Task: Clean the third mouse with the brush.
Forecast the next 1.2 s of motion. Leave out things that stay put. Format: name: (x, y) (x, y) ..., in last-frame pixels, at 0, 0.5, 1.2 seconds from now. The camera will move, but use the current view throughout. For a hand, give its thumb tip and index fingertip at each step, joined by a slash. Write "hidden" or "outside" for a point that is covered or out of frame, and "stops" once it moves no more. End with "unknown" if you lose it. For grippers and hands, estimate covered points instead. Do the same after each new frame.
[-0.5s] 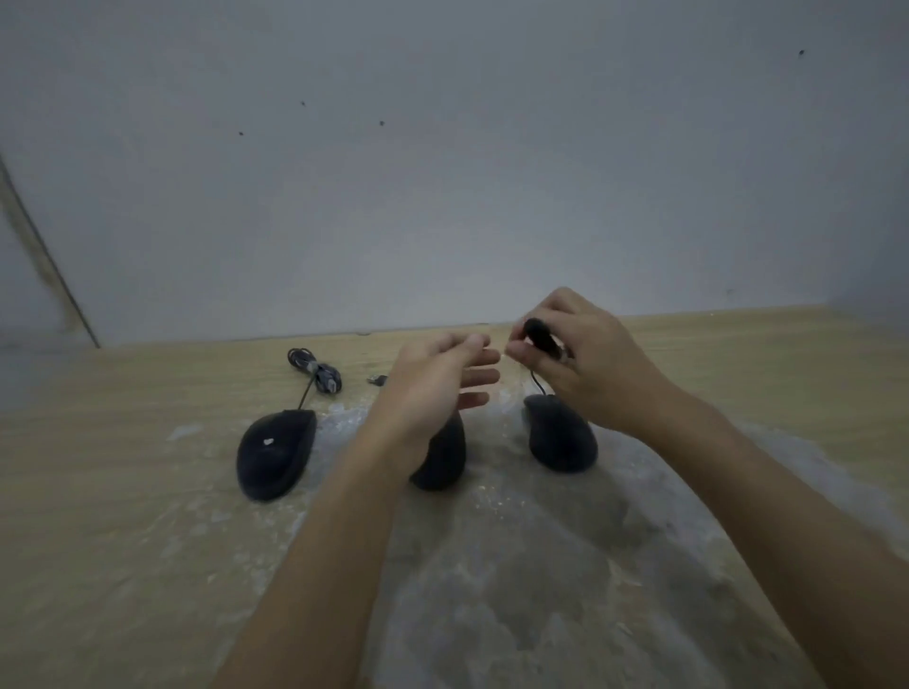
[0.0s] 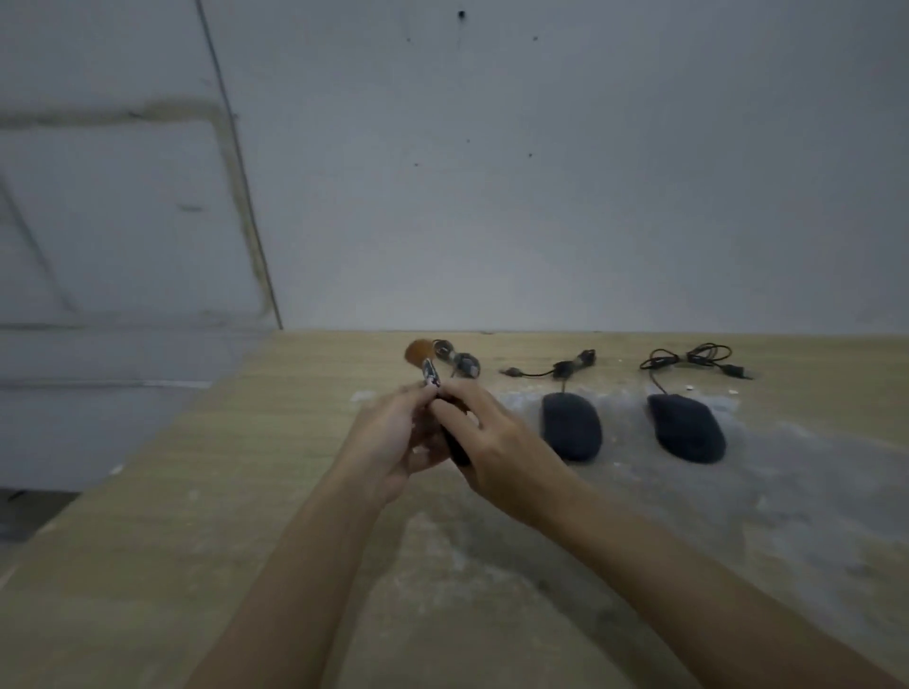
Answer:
black-handled brush with brown bristles: (438, 392) (335, 395) (335, 380)
left hand: (441, 383)/(459, 386) (345, 386)/(343, 389) (352, 390)/(336, 386)
right hand: (444, 433)/(433, 412) (357, 433)/(356, 417) (356, 434)/(358, 422)

